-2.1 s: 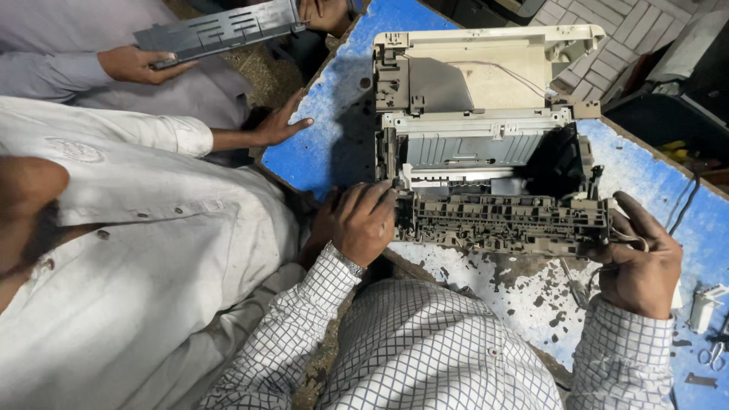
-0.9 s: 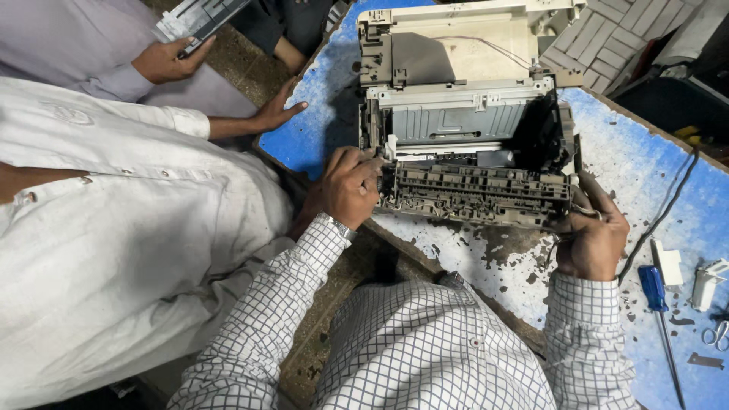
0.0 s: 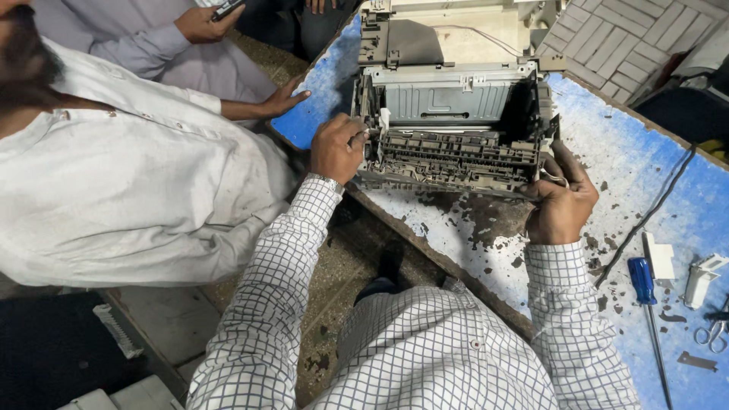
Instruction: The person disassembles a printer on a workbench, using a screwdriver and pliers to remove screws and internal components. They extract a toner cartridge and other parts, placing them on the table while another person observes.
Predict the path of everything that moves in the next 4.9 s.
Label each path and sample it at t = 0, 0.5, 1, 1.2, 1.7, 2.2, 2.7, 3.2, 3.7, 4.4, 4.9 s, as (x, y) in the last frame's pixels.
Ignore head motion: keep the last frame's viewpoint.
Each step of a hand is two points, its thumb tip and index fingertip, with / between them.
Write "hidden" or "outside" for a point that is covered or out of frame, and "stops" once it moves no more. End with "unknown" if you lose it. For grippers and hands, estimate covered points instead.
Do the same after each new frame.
dark ribbed printer fuser assembly: (458, 159) (458, 162) (458, 164) (458, 160) (461, 160) (460, 165) (454, 153) (447, 149) (453, 148) (465, 147) (461, 152)
left hand: (364, 135)/(363, 125) (366, 192)/(360, 188) (372, 176)/(362, 173) (368, 173)/(357, 169) (365, 168)/(359, 168) (365, 169)/(357, 165) (356, 158)/(353, 155) (355, 124)/(357, 111) (433, 167)/(440, 106) (427, 179)/(448, 127) (446, 174)/(451, 128)
right hand: (533, 187)/(556, 143) (543, 178)/(551, 139) (546, 190)/(556, 147) (542, 192)/(554, 150) (538, 199)/(553, 164) (536, 204)/(548, 170) (531, 189)/(545, 154) (520, 184)/(536, 148) (522, 181)/(547, 145) (524, 143)/(548, 102) (480, 166)/(496, 90)

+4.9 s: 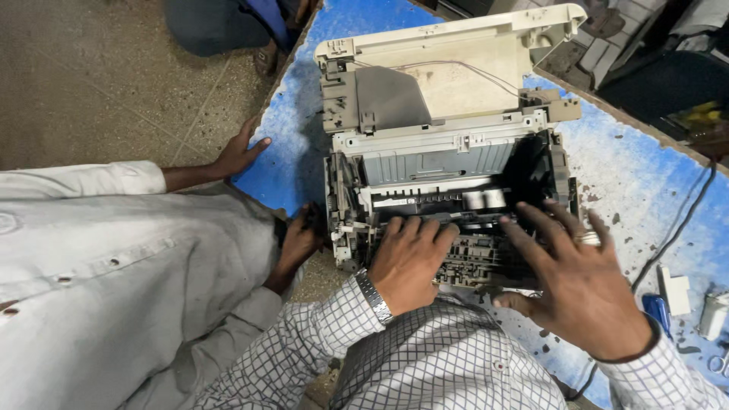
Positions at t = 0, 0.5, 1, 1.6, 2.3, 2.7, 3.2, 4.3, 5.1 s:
dark ribbed printer fuser assembly: (465, 259) (459, 260) (458, 258) (455, 250) (453, 271) (455, 254) (457, 251) (448, 286) (456, 267)
left hand: (449, 286)/(448, 226) (349, 216)/(365, 202) (332, 211)/(355, 210) (336, 213)/(356, 210) (337, 213)/(359, 211) (343, 215)/(361, 210) (331, 212)/(357, 211) (329, 211)/(354, 212) (355, 239)/(357, 235)
right hand: (495, 304)/(508, 215) (475, 311)/(473, 224) (487, 314)/(476, 223) (480, 300)/(468, 210) (475, 326)/(477, 238) (484, 302)/(468, 210) (487, 302)/(475, 214) (471, 336)/(472, 259) (484, 315)/(469, 234)

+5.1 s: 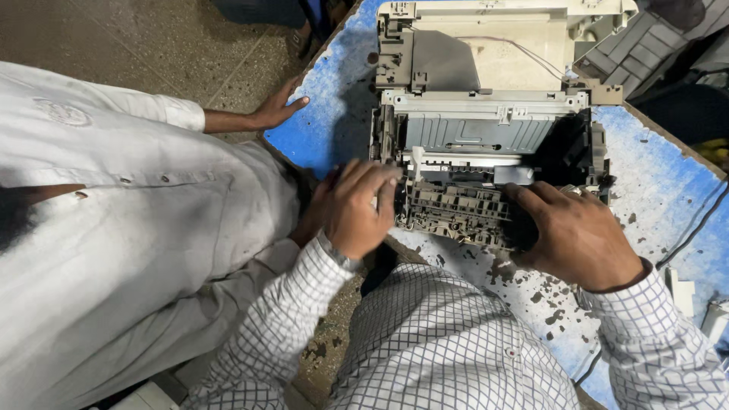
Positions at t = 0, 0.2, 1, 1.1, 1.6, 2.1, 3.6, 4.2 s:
dark ribbed printer fuser assembly: (487, 216) (491, 214) (490, 224) (494, 238) (515, 282) (552, 310) (721, 362) (711, 365)
left hand: (392, 178)/(394, 175) (409, 222)/(402, 205) (426, 242)/(413, 211) (425, 253)/(415, 220) (443, 262)/(431, 224) (563, 317)/(574, 283) (705, 355)/(724, 336) (702, 358)/(696, 339)
right hand: (510, 264)/(505, 184) (502, 266)/(507, 177) (533, 263)/(527, 197) (533, 281)/(538, 217) (546, 320)/(570, 269) (529, 320)/(577, 289) (685, 368)/(721, 334) (687, 373)/(699, 369)

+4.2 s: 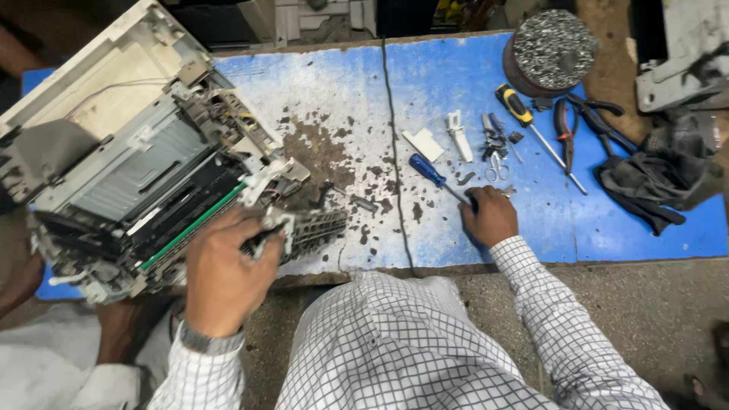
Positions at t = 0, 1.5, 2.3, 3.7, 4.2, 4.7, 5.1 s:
dark ribbed printer fuser assembly: (298, 231) (282, 232) (284, 227) (294, 229) (297, 225) (296, 214) (298, 227)
long blue-handled screwdriver: (451, 191) (296, 162) (243, 160) (447, 196) stops
black-handled pliers: (595, 116) (595, 116) (595, 116) (595, 116) (595, 116) (546, 135) (338, 252)
left hand: (274, 235)/(269, 224) (273, 228)/(267, 220) (274, 223)/(263, 219) (270, 235)/(266, 217) (271, 228)/(262, 216) (280, 218)/(273, 209) (280, 228)/(274, 218)
right hand: (465, 207)/(472, 196) (281, 93)/(290, 137) (207, 121)/(213, 148) (518, 144)/(530, 134) (577, 123)/(576, 108) (561, 128)/(561, 138) (423, 206)/(428, 234)

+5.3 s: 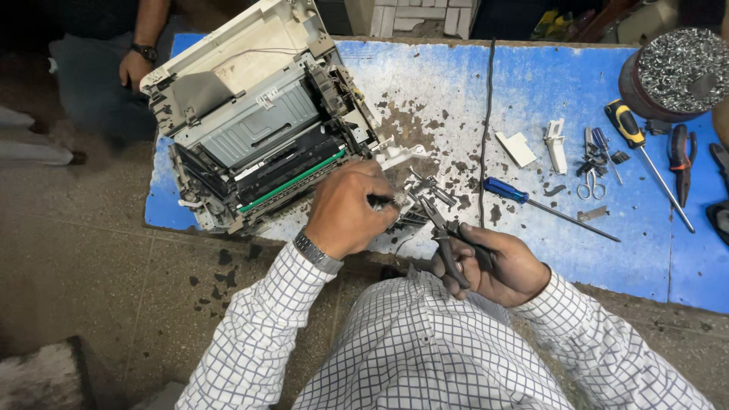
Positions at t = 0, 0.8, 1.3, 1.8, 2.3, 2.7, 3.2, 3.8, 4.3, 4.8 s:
dark ribbed printer fuser assembly: (404, 210) (392, 214) (399, 206) (401, 206) (401, 217) (399, 218) (407, 222) (404, 222) stops
black-handled pliers: (449, 239) (336, 257) (326, 236) (364, 247) (384, 282) (391, 274) (370, 286) (377, 305) (377, 296) (364, 296)
left hand: (389, 207)/(389, 195) (382, 210)/(387, 208) (387, 207)/(392, 206) (392, 205)/(394, 204) (395, 205)/(400, 198) (389, 203)/(398, 196) (391, 224)/(403, 214) (394, 221)/(402, 214) (395, 224)/(395, 221) (391, 229)/(397, 219)
right hand: (468, 221)/(468, 253) (444, 240)/(409, 249) (446, 226)/(432, 246) (445, 224)/(435, 234) (448, 221)/(436, 232) (452, 223)/(436, 234) (458, 243)/(440, 260) (466, 245)/(444, 258) (457, 246)/(439, 269) (456, 240)/(439, 264)

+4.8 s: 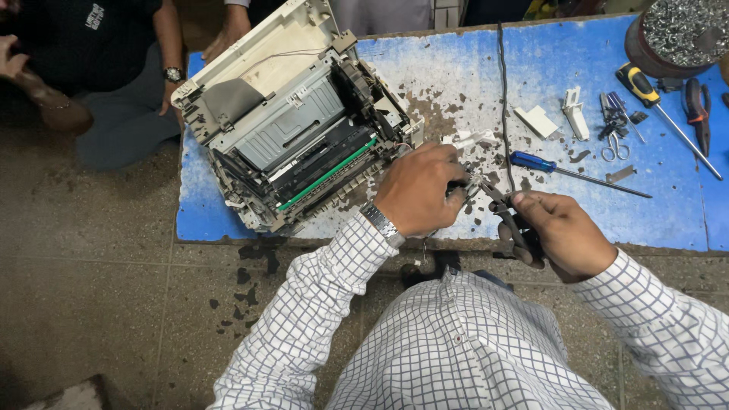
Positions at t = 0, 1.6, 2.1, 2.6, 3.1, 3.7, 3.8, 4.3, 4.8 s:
dark ribbed printer fuser assembly: (465, 188) (416, 209) (424, 218) (438, 199) (447, 184) (434, 163) (435, 161) (439, 163) (454, 160)
black-handled pliers: (506, 213) hidden hidden hidden hidden (572, 174) (574, 175) (611, 148) (561, 191)
left hand: (455, 192)/(458, 183) (421, 202)/(419, 182) (437, 212)/(421, 198) (452, 206)/(432, 199) (440, 180)/(428, 172) (415, 151)/(403, 149) (414, 152)/(398, 148) (415, 160)/(400, 157) (438, 154)/(428, 150)

